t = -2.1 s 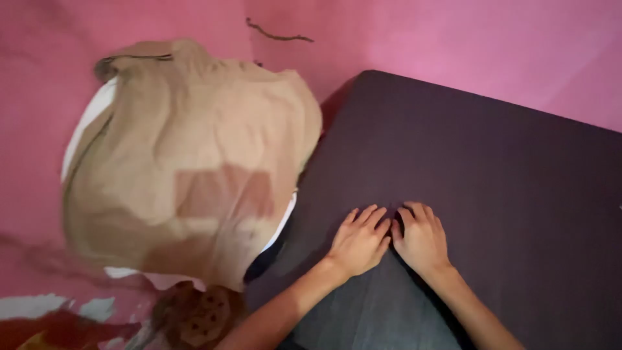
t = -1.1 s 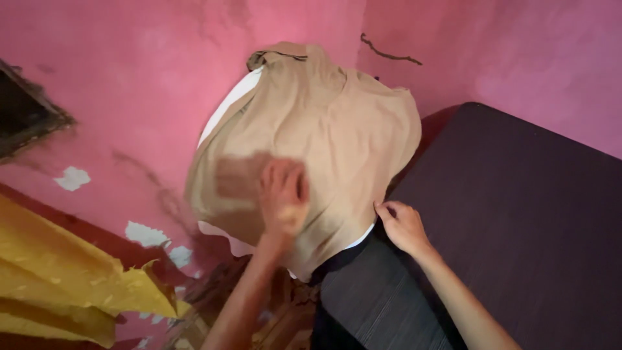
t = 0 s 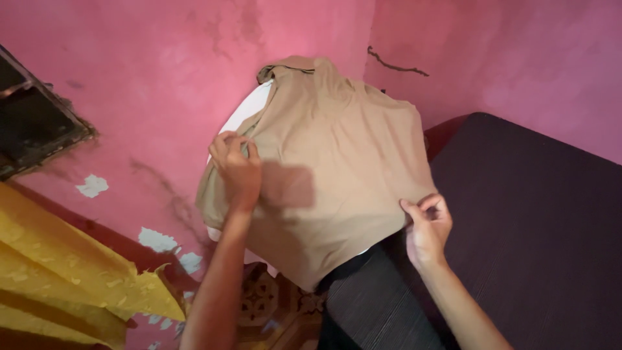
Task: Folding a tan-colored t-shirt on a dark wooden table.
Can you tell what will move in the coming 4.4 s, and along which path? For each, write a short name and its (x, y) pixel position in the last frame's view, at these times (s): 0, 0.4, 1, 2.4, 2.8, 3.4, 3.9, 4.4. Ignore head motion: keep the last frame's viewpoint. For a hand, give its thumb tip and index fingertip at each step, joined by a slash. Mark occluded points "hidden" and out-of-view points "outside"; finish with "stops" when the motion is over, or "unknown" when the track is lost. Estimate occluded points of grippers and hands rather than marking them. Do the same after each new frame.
tan t-shirt: (321, 170) (331, 171) (399, 199) outside outside outside outside outside
left hand: (252, 140)/(251, 143) (261, 149)/(254, 150) (383, 204)/(378, 190) outside outside (434, 326)/(489, 287) (480, 241)/(495, 240) (444, 230)/(463, 225)
right hand: (400, 200)/(420, 213) (420, 202)/(442, 178) (469, 254)/(487, 227) outside outside/(597, 344) outside outside outside

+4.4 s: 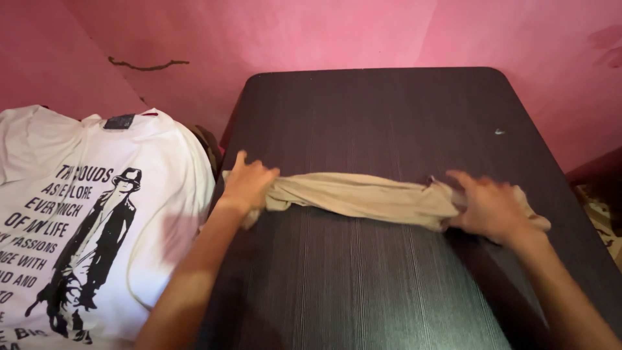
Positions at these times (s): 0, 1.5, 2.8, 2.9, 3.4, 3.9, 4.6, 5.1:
tan t-shirt: (374, 198) (399, 207) (390, 254) (387, 254) (385, 242) (384, 258) (385, 255) (388, 213)
left hand: (260, 196)/(269, 182) (303, 241)/(302, 218) (302, 200)/(301, 190) (292, 206)/(291, 199) (266, 194)/(269, 191) (289, 192)/(281, 196) (292, 195)/(284, 200) (295, 169)/(291, 167)
right hand: (447, 229)/(452, 174) (473, 247)/(464, 226) (464, 191)/(480, 174) (472, 197)/(483, 197) (508, 176)/(503, 181) (470, 228)/(483, 226) (462, 199)/(469, 208) (480, 110)/(508, 73)

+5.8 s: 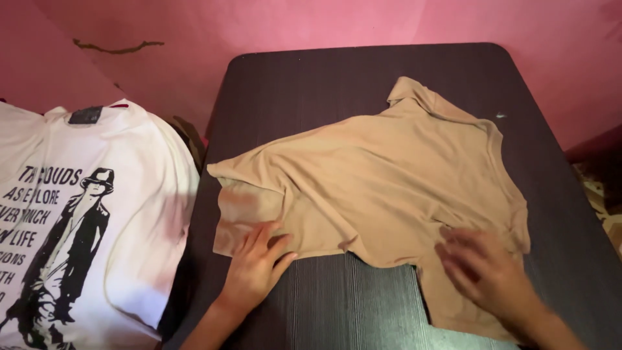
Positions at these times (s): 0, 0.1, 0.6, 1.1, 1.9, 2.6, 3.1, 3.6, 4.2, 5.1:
tan t-shirt: (389, 190) (388, 193) (407, 222) (400, 226) (417, 239) (403, 221) (380, 240) (367, 245) (374, 225) (378, 210)
left hand: (294, 256)/(289, 240) (290, 261)/(288, 244) (268, 281)/(257, 258) (251, 178)/(253, 177) (307, 241)/(303, 243) (253, 151)/(251, 133) (272, 272)/(244, 230) (382, 169)/(374, 158) (431, 106)/(446, 103) (339, 119)/(341, 102)
right hand: (443, 265)/(441, 247) (455, 272)/(453, 255) (453, 260)/(450, 240) (416, 184)/(411, 174) (431, 168)/(435, 166) (417, 175)/(432, 151) (449, 159)/(451, 164) (446, 138)/(443, 132) (463, 128)/(471, 104) (505, 150)/(526, 143)

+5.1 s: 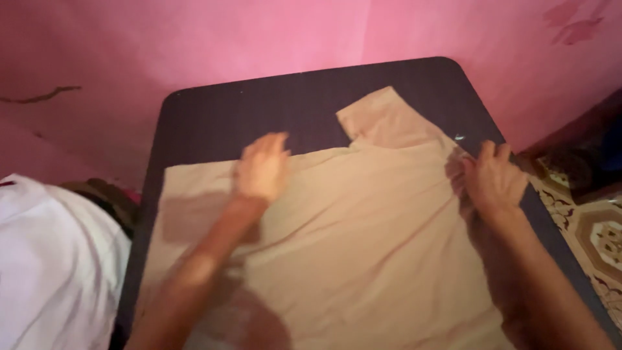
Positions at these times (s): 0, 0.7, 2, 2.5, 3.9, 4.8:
tan t-shirt: (340, 248) (342, 236) (337, 203) (325, 201) (336, 224) (344, 239)
left hand: (282, 155)/(282, 136) (236, 174)/(211, 148) (252, 248)/(228, 210) (261, 276)/(240, 233) (233, 302)/(204, 263) (230, 341)/(196, 296)
right hand: (467, 163)/(487, 153) (396, 185)/(410, 153) (379, 246)/(392, 207) (383, 267)/(398, 228) (407, 276)/(406, 239) (412, 301)/(417, 253)

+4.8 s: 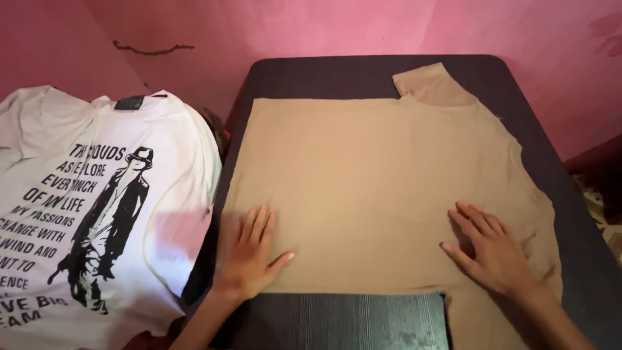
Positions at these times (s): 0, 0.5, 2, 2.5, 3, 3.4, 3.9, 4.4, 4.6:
tan t-shirt: (394, 192) (385, 205) (378, 196) (381, 197) (386, 191) (383, 190) (380, 199) (387, 198) (393, 197)
left hand: (290, 255)/(270, 213) (340, 175)/(328, 160) (445, 85)/(450, 76) (404, 138)/(418, 129) (401, 118)/(407, 107) (410, 130)/(409, 131) (441, 147)/(432, 122) (418, 146)/(409, 119) (375, 147)/(367, 122)
right hand: (446, 248)/(455, 211) (470, 184)/(468, 177) (478, 127)/(485, 115) (488, 133)/(486, 121) (467, 145)/(462, 130) (471, 164)/(472, 167) (467, 139)/(481, 126) (446, 151)/(459, 130) (448, 151)/(457, 129)

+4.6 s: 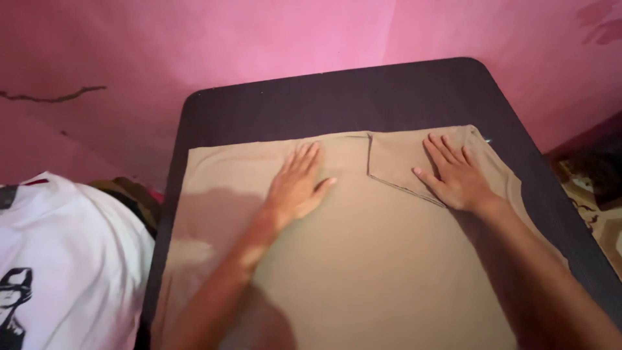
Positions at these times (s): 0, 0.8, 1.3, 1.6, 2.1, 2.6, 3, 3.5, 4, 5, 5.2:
tan t-shirt: (360, 238) (359, 247) (364, 250) (368, 226) (368, 209) (362, 209) (358, 214) (358, 221) (355, 216) (362, 225) (364, 224)
left hand: (331, 182)/(319, 150) (284, 188)/(270, 160) (284, 216)/(261, 183) (292, 188)/(268, 157) (294, 172)/(273, 144) (313, 279)/(283, 234) (267, 297)/(231, 256) (263, 293)/(237, 251) (321, 321)/(300, 278) outside/(458, 342) (476, 333)/(477, 318)
right hand: (418, 173)/(427, 142) (413, 186)/(426, 160) (415, 215)/(431, 180) (421, 187)/(435, 155) (421, 170)/(434, 140) (408, 261)/(414, 226) (427, 262)/(418, 237) (457, 289)/(443, 272) (503, 343)/(503, 329) outside (590, 310)/(583, 287)

